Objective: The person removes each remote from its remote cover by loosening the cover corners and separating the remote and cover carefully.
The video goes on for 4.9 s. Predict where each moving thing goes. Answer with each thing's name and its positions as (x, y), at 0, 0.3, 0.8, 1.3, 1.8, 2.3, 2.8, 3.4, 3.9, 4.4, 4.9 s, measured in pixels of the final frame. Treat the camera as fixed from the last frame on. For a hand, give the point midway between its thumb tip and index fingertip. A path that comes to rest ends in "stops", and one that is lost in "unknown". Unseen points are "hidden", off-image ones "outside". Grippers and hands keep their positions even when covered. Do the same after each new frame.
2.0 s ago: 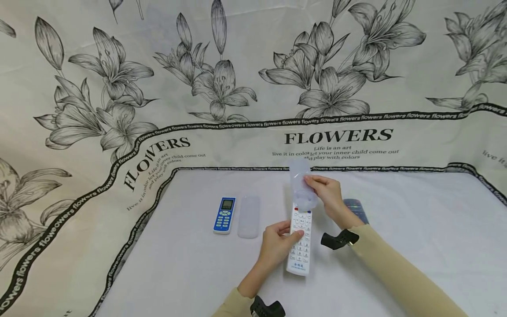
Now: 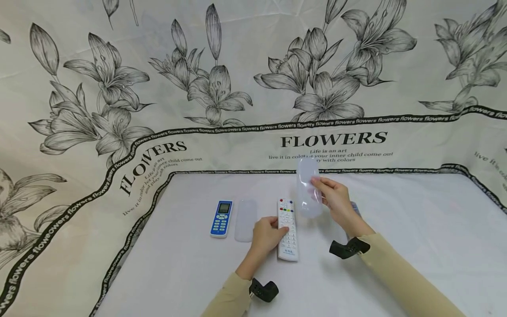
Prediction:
long translucent remote cover: (309, 187) (309, 188) (307, 189) (307, 190) (305, 194) (304, 195) (305, 193) (304, 197) (308, 195) (307, 199) (310, 195)
left hand: (291, 223) (289, 222) (309, 208) (309, 213) (308, 214) (305, 210) (308, 212) (306, 212) (308, 212) stops

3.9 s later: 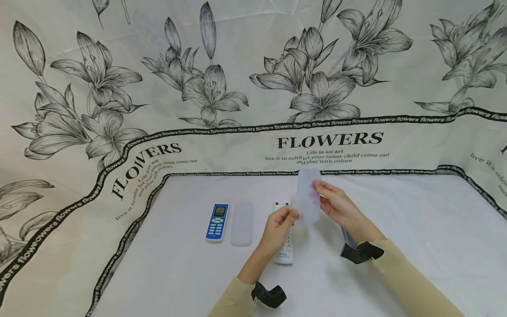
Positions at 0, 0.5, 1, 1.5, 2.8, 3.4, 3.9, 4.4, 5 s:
long translucent remote cover: (307, 197) (306, 202) (308, 197) (313, 203) (312, 228) stops
black remote control: (349, 238) (349, 238) (349, 238) (349, 238) (349, 238) (349, 238) (349, 238) (349, 238) (361, 231)
translucent contoured remote cover: (349, 238) (349, 238) (349, 238) (349, 238) (349, 238) (349, 238) (349, 238) (349, 238) (360, 231)
left hand: (306, 214) (305, 213) (309, 212) (312, 220) (316, 232) (314, 233) (329, 219) (346, 212) (352, 216)
right hand: (321, 183) (320, 187) (323, 183) (326, 187) (322, 209) (322, 212) (337, 198) (361, 199) (364, 209)

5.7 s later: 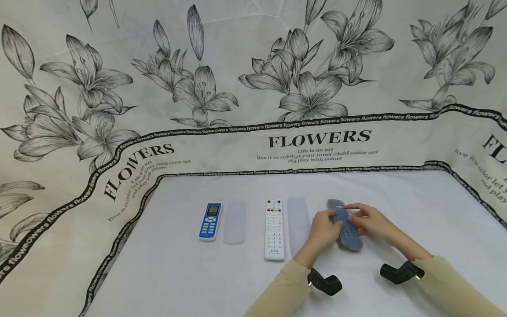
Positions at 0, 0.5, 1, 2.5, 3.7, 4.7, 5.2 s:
black remote control: (345, 225) (346, 222) (345, 213) (345, 203) (350, 224) (353, 231) (354, 232)
translucent contoured remote cover: (345, 225) (346, 222) (345, 213) (345, 211) (351, 228) (355, 234) (355, 234)
left hand: (346, 217) (350, 217) (345, 214) (349, 196) (345, 213) unknown
right hand: (354, 212) (360, 215) (358, 210) (359, 199) (360, 211) (364, 218) (361, 205)

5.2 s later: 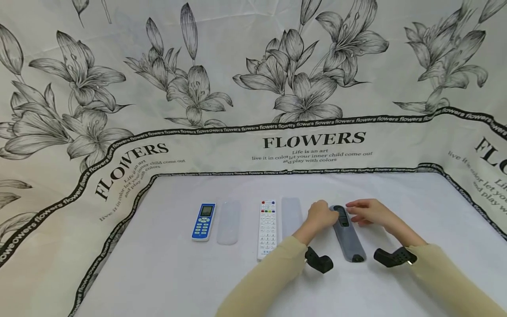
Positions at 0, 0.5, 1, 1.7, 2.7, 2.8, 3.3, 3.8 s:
black remote control: (347, 233) (347, 233) (348, 232) (351, 229) (346, 220) stops
right hand: (355, 206) (352, 205) (354, 202) (360, 199) (362, 194) stops

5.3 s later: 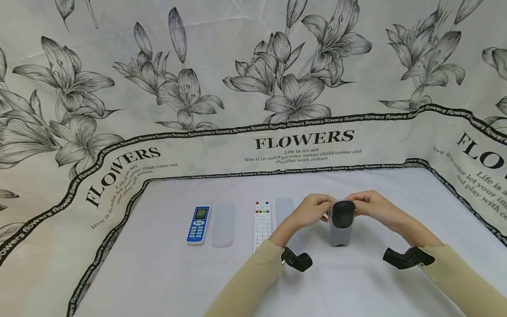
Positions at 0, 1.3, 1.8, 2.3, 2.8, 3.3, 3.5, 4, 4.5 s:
left hand: (342, 203) (336, 209) (339, 215) (341, 216) (339, 218) (339, 220) (339, 221) (339, 223) (335, 219)
right hand: (351, 205) (356, 210) (357, 217) (358, 218) (357, 220) stops

